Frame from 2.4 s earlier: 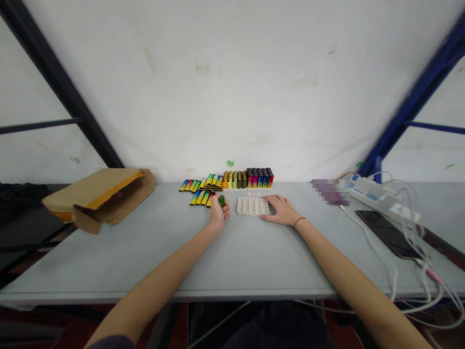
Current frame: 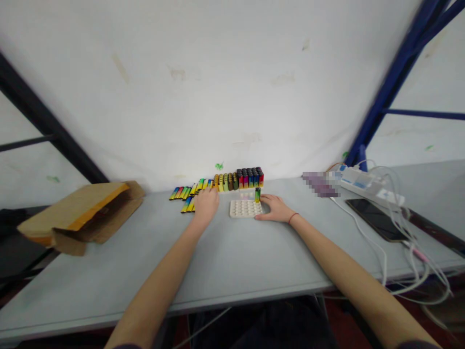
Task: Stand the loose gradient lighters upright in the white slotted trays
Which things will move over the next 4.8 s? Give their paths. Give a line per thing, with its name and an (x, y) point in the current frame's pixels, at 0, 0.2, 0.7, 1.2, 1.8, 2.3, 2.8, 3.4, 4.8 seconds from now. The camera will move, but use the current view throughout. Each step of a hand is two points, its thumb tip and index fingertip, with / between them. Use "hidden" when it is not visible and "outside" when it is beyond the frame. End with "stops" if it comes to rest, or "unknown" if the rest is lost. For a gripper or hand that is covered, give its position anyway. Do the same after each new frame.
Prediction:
red-yellow gradient lighter: (207, 203) (209, 203) (213, 202) (226, 201) (222, 203) (223, 203) (257, 194) stops
green-yellow gradient lighter: (196, 205) (196, 205) (196, 205) (196, 205) (196, 205) (196, 205) (196, 205) (196, 205) (230, 204)
left hand: (218, 194)/(218, 193) (210, 202)/(207, 204) (212, 204)/(212, 206) (224, 190)/(227, 205) (217, 195)/(222, 207) (218, 190)/(223, 204) (259, 193)/(260, 191) (258, 198)/(259, 191) (234, 195)/(237, 198)

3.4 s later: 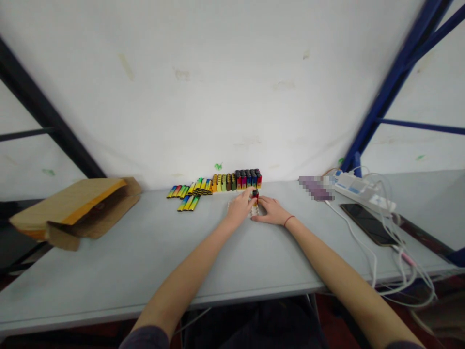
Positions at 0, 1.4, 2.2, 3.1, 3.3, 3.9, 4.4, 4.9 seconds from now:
green-yellow gradient lighter: (194, 204) (228, 204) (225, 206) (225, 205) (236, 201) (255, 205) stops
left hand: (256, 199)/(257, 192) (231, 195)/(235, 198) (222, 195)/(224, 209) (221, 196)/(227, 206) (237, 189)/(237, 196) (256, 201)/(259, 198) (256, 202)/(259, 198) (193, 201)/(194, 199)

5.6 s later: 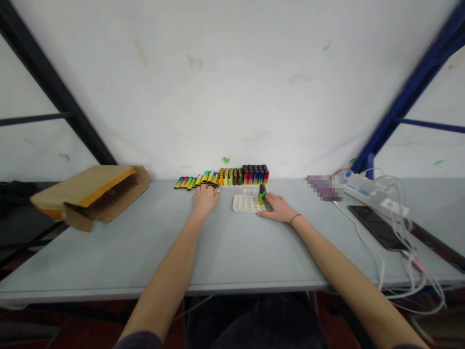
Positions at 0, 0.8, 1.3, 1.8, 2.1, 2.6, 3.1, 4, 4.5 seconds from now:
silver-yellow gradient lighter: (215, 193) (231, 191) (231, 194) (233, 194) (246, 195) (261, 202) stops
blue-yellow gradient lighter: (206, 195) (206, 195) (206, 195) (206, 195) (206, 195) (206, 195) (206, 195) (223, 192) (237, 192)
left hand: (219, 193)/(216, 194) (231, 176)/(233, 192) (228, 182)/(232, 194) (231, 184)/(234, 195) (248, 189)/(249, 193) (262, 200)/(265, 197) (261, 199)/(265, 196) (230, 190)/(226, 189) (244, 182)/(242, 185)

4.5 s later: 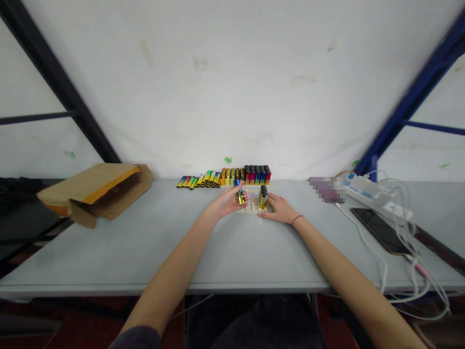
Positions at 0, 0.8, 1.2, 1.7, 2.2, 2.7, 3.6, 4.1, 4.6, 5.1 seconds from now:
blue-yellow gradient lighter: (239, 192) (235, 195) (234, 195) (241, 196) (240, 198) (254, 197) (265, 203) stops
green-yellow gradient lighter: (193, 181) (193, 181) (193, 181) (193, 181) (193, 181) (193, 181) (193, 181) (201, 187) (207, 192) (212, 197)
green-yellow gradient lighter: (190, 181) (190, 181) (190, 181) (190, 181) (190, 181) (190, 181) (190, 181) (197, 187) (202, 192) (207, 196)
red-yellow gradient lighter: (186, 181) (186, 181) (186, 181) (186, 181) (186, 181) (186, 181) (186, 181) (192, 187) (197, 192) (201, 196)
blue-yellow gradient lighter: (181, 181) (181, 181) (181, 181) (181, 181) (181, 181) (181, 181) (181, 181) (183, 179) (188, 187) (194, 197)
left hand: (246, 182)/(243, 185) (233, 186)/(235, 195) (231, 184)/(235, 193) (237, 180)/(244, 190) (240, 184)/(242, 192) (260, 195)/(259, 193) (261, 199)/(264, 192) (193, 182)/(196, 181) unknown

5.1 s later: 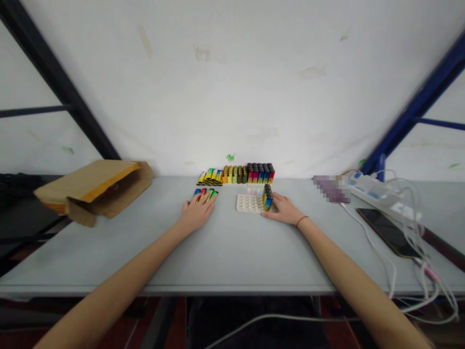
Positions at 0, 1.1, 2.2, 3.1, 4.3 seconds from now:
green-yellow gradient lighter: (214, 195) (240, 190) (236, 198) (230, 194) (261, 191)
left hand: (212, 205)/(216, 196) (237, 183)/(242, 186) (236, 186)/(236, 197) (227, 185)/(232, 193) (253, 189)/(254, 184)

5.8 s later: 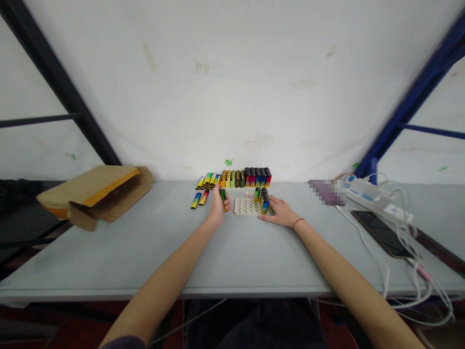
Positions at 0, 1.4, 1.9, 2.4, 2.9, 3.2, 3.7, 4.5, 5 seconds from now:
green-yellow gradient lighter: (224, 198) (250, 197) (256, 198) stops
red-yellow gradient lighter: (204, 197) (204, 197) (204, 197) (212, 195) (220, 194) (226, 196) (225, 196) (226, 198) (239, 194)
left hand: (219, 181)/(225, 196) (251, 196)/(253, 192) (253, 198)/(256, 192) (218, 192)/(219, 190) (221, 193)/(221, 198) (224, 184)/(228, 192) (221, 180)/(228, 193) (222, 187)/(226, 197) (242, 191)/(242, 192)

